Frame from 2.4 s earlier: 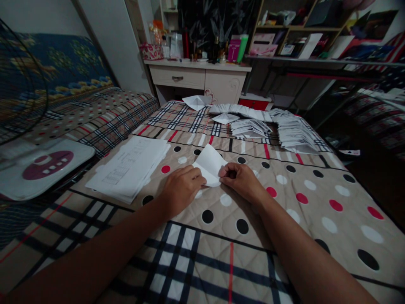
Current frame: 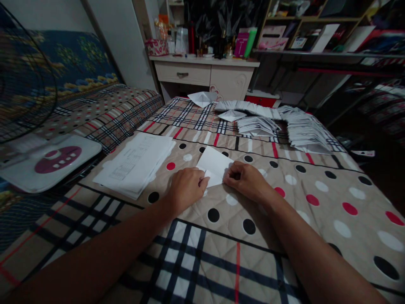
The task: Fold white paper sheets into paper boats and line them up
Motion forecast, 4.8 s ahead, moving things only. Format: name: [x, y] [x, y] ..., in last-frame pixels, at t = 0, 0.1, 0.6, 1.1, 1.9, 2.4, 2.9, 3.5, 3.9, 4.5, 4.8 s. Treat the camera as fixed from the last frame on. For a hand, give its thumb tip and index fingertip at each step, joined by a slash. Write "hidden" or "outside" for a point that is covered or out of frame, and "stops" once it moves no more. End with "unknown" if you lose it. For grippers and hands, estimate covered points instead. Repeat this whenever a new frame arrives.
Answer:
left hand: [207, 178]/[201, 184] [207, 178]/[201, 184] [207, 178]/[198, 184] [203, 187]/[197, 180] [195, 172]/[207, 157] [196, 168]/[203, 167] [203, 172]/[206, 168] [204, 175]/[207, 177] [205, 174]/[206, 178] [207, 174]/[206, 173] [207, 175]/[213, 169]
right hand: [226, 178]/[230, 182] [226, 179]/[229, 181] [225, 179]/[229, 180] [226, 180]/[229, 171] [233, 163]/[236, 164] [228, 183]/[221, 178] [236, 171]/[223, 159] [218, 185]/[201, 177] [216, 170]/[218, 169] [220, 167]/[222, 162] [219, 166]/[223, 162]

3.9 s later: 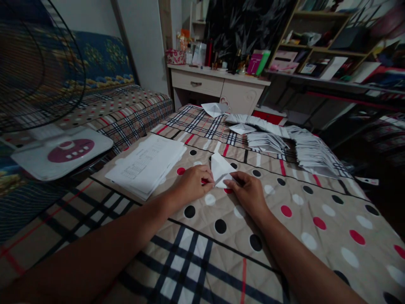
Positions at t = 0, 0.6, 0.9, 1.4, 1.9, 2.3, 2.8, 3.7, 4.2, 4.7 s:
left hand: [215, 184]/[215, 187] [216, 183]/[216, 183] [216, 184]/[221, 179] [217, 185]/[223, 180] [218, 184]/[225, 179] [221, 185]/[226, 182] [213, 177]/[220, 180] [217, 183]/[225, 179] [217, 183]/[225, 180] [213, 183]/[214, 185]
right hand: [225, 181]/[227, 179] [229, 178]/[232, 174] [229, 177]/[232, 174] [229, 176]/[233, 175] [230, 175]/[235, 176] [231, 174]/[236, 178] [230, 175]/[235, 178] [230, 174]/[234, 178] [230, 174]/[234, 178] [207, 191]/[213, 165]

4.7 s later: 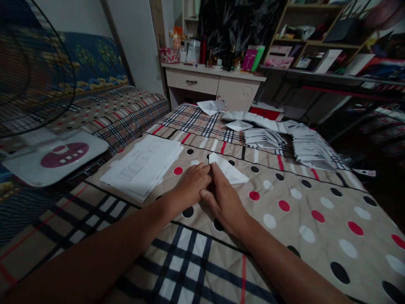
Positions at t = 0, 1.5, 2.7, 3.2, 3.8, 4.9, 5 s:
left hand: [211, 181]/[212, 183] [214, 181]/[219, 182] [223, 184]/[213, 168] [224, 175]/[223, 161] [225, 173]/[225, 164] [216, 169]/[220, 174] [214, 170]/[219, 176]
right hand: [204, 189]/[210, 163] [226, 190]/[223, 179] [230, 183]/[232, 179] [234, 175]/[237, 164] [237, 174]/[234, 167] [241, 182]/[232, 179] [240, 184]/[232, 180]

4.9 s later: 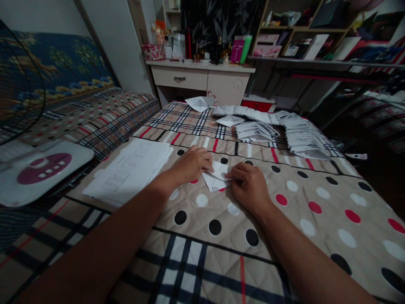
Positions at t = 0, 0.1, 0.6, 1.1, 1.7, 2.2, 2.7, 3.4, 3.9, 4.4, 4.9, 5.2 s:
folded white paper sheet: [217, 176] [217, 176] [218, 176] [219, 172] [221, 166] [226, 177] [221, 175] [208, 168] [221, 157] [224, 159] [225, 162] [223, 170]
left hand: [208, 169]/[212, 174] [206, 170]/[212, 175] [216, 176]/[213, 167] [213, 173]/[209, 149] [219, 160]/[211, 154] [230, 171]/[223, 163] [222, 153]/[217, 162] [199, 139]/[198, 152] [200, 149]/[206, 142] [220, 164]/[230, 163] [223, 157]/[215, 148] [215, 162]/[212, 157]
right hand: [235, 180]/[225, 178] [234, 182]/[226, 179] [228, 176]/[230, 172] [229, 176]/[238, 157] [230, 175]/[234, 176] [226, 176]/[227, 180] [225, 180]/[225, 184] [220, 187]/[225, 193] [231, 171]/[239, 189] [231, 171]/[236, 186] [239, 166]/[248, 152] [234, 172]/[239, 157]

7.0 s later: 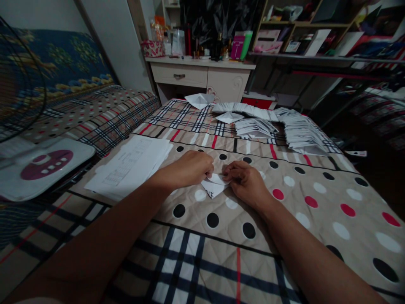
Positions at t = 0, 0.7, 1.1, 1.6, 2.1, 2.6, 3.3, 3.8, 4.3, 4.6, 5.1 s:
folded white paper sheet: [215, 183] [214, 181] [212, 181] [213, 182] [213, 182] [211, 166] [219, 174] [216, 178] [218, 175] [235, 158] [231, 160]
left hand: [204, 172]/[208, 178] [202, 168]/[206, 172] [195, 167]/[198, 170] [203, 178]/[194, 174] [202, 181]/[197, 171] [213, 144]/[208, 149] [227, 166]/[222, 164] [228, 171]/[221, 169] [216, 144]/[214, 149] [225, 152]/[226, 167] [232, 162]/[227, 177]
right hand: [235, 181]/[224, 183] [227, 175]/[221, 176] [233, 179]/[220, 177] [234, 183]/[221, 179] [223, 181]/[223, 172] [219, 175]/[223, 180] [222, 170]/[224, 180] [219, 174]/[223, 183] [222, 172]/[225, 181] [235, 161]/[239, 167] [230, 166]/[234, 171]

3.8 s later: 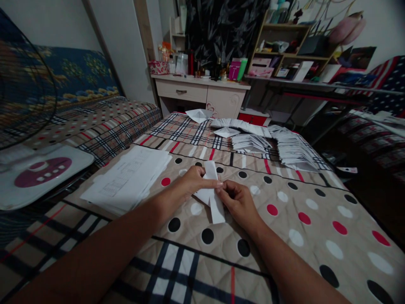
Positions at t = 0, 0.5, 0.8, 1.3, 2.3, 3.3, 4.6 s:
folded white paper sheet: [212, 192] [214, 189] [230, 173] [227, 174] [226, 175] [235, 169] [223, 167]
left hand: [224, 185]/[217, 182] [213, 159]/[211, 163] [221, 166]/[222, 181] [228, 176]/[223, 191] [228, 182]/[224, 195] [230, 176]/[224, 175] [210, 158]/[209, 171]
right hand: [215, 188]/[219, 197] [218, 186]/[221, 194] [230, 176]/[234, 182] [226, 180]/[229, 185] [227, 182]/[230, 187] [229, 179]/[229, 176] [234, 175]/[235, 180]

